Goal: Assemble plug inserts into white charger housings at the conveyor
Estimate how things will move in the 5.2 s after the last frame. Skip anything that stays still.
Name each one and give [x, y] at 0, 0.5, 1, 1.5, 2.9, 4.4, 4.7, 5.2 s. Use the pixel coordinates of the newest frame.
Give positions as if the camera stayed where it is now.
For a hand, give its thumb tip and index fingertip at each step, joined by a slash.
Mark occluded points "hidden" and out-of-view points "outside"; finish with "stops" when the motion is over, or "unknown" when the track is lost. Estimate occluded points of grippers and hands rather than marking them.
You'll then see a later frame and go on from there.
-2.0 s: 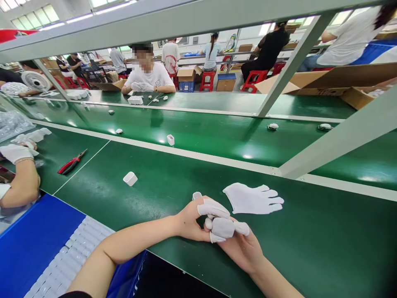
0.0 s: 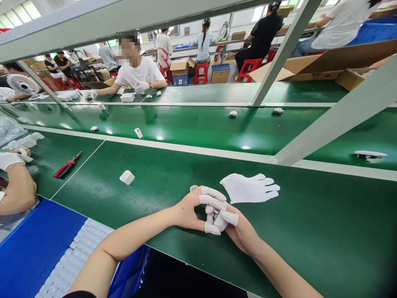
white plug insert with circuit board: [220, 221] [217, 210] [214, 216] [215, 213] [215, 215] [214, 211] [215, 215] [210, 211]
left hand: [222, 238]/[223, 211] [221, 224]/[223, 199] [218, 236]/[219, 205] [219, 231]/[222, 203] [216, 229]/[222, 205] [220, 229]/[222, 198] [222, 233]/[224, 208] [221, 224]/[220, 202]
right hand: [220, 212]/[209, 211] [211, 206]/[211, 208] [217, 205]/[207, 217] [214, 203]/[210, 215] [205, 219]/[206, 216] [212, 205]/[204, 209] [208, 212]/[204, 214] [217, 198]/[209, 209]

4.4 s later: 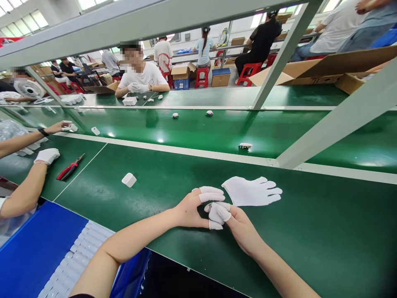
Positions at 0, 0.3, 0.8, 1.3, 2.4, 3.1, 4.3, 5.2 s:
white plug insert with circuit board: [216, 214] [218, 218] [213, 214] [215, 215] [215, 218] [215, 213] [215, 210] [219, 198]
white charger housing: hidden [196, 192] [196, 192] [196, 192] [196, 192] hidden hidden [206, 198]
left hand: [223, 232]/[224, 201] [225, 237]/[226, 211] [224, 227]/[223, 205] [225, 226]/[223, 205] [224, 236]/[225, 210] [225, 233]/[222, 203] [220, 230]/[220, 193] [215, 208]/[205, 187]
right hand: [214, 208]/[206, 212] [211, 215]/[207, 217] [219, 201]/[211, 212] [216, 202]/[208, 213] [219, 211]/[206, 213] [218, 211]/[205, 207] [219, 207]/[209, 200] [217, 203]/[216, 190]

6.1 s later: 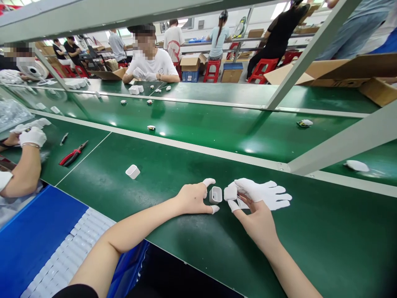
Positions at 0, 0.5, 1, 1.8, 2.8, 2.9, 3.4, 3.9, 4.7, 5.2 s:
white plug insert with circuit board: [230, 193] [219, 197] [217, 197] [219, 199] [219, 199] [218, 199] [220, 204] [223, 192] stops
white charger housing: [216, 195] [213, 199] [212, 199] [214, 200] [214, 200] [213, 200] [219, 207] [223, 197] stops
left hand: [219, 210]/[214, 186] [214, 211]/[217, 193] [213, 212]/[216, 195] [214, 212]/[217, 197] [214, 212]/[217, 196] [214, 212]/[217, 196] [216, 213]/[224, 197] [223, 206]/[221, 187] [224, 206]/[223, 189] [220, 204]/[220, 189]
right hand: [230, 201]/[233, 184] [223, 205]/[219, 188] [222, 205]/[218, 188] [223, 204]/[220, 189] [221, 205]/[218, 192] [221, 205]/[218, 192] [222, 201]/[218, 191] [226, 200]/[226, 185] [222, 204]/[226, 188] [222, 200]/[222, 187]

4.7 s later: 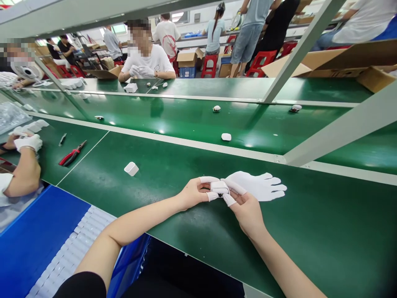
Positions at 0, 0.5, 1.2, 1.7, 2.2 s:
white plug insert with circuit board: [219, 186] [217, 187] [230, 229] [225, 201] [221, 190]
white charger housing: [219, 190] [217, 191] [229, 226] [223, 205] [220, 194]
left hand: [219, 197]/[220, 181] [216, 196]/[217, 182] [204, 236]/[214, 242] [223, 215]/[220, 197] [219, 203]/[219, 187]
right hand: [219, 196]/[222, 181] [218, 192]/[218, 180] [248, 234]/[232, 238] [225, 211]/[223, 201] [217, 201]/[220, 191]

